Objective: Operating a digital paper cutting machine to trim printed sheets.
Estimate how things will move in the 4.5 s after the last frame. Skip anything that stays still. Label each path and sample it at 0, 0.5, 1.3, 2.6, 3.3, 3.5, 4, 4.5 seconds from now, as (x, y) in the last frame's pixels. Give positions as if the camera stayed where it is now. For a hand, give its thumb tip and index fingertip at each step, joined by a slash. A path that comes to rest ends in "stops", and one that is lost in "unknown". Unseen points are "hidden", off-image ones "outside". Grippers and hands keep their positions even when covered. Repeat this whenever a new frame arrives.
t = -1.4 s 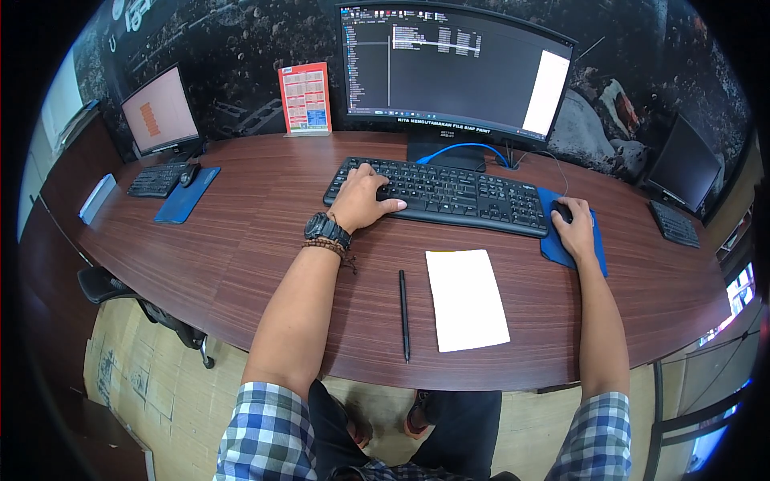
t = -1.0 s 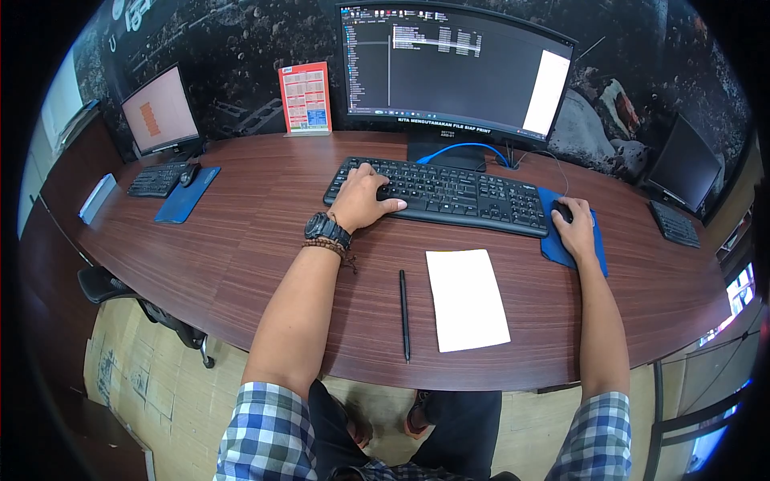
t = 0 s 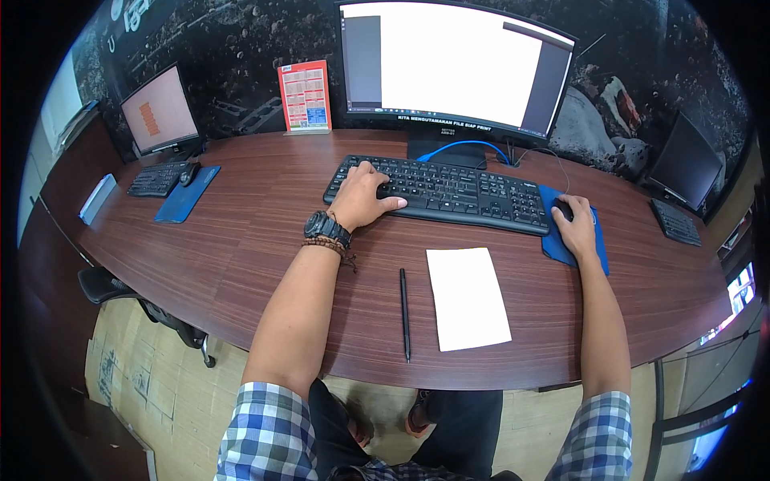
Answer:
left hand: (402, 204)/(384, 179) (399, 204)/(363, 179) (399, 201)/(362, 181) (399, 202)/(364, 177) (398, 202)/(360, 181) (398, 203)/(361, 183) (398, 198)/(359, 180) (397, 202)/(358, 169)

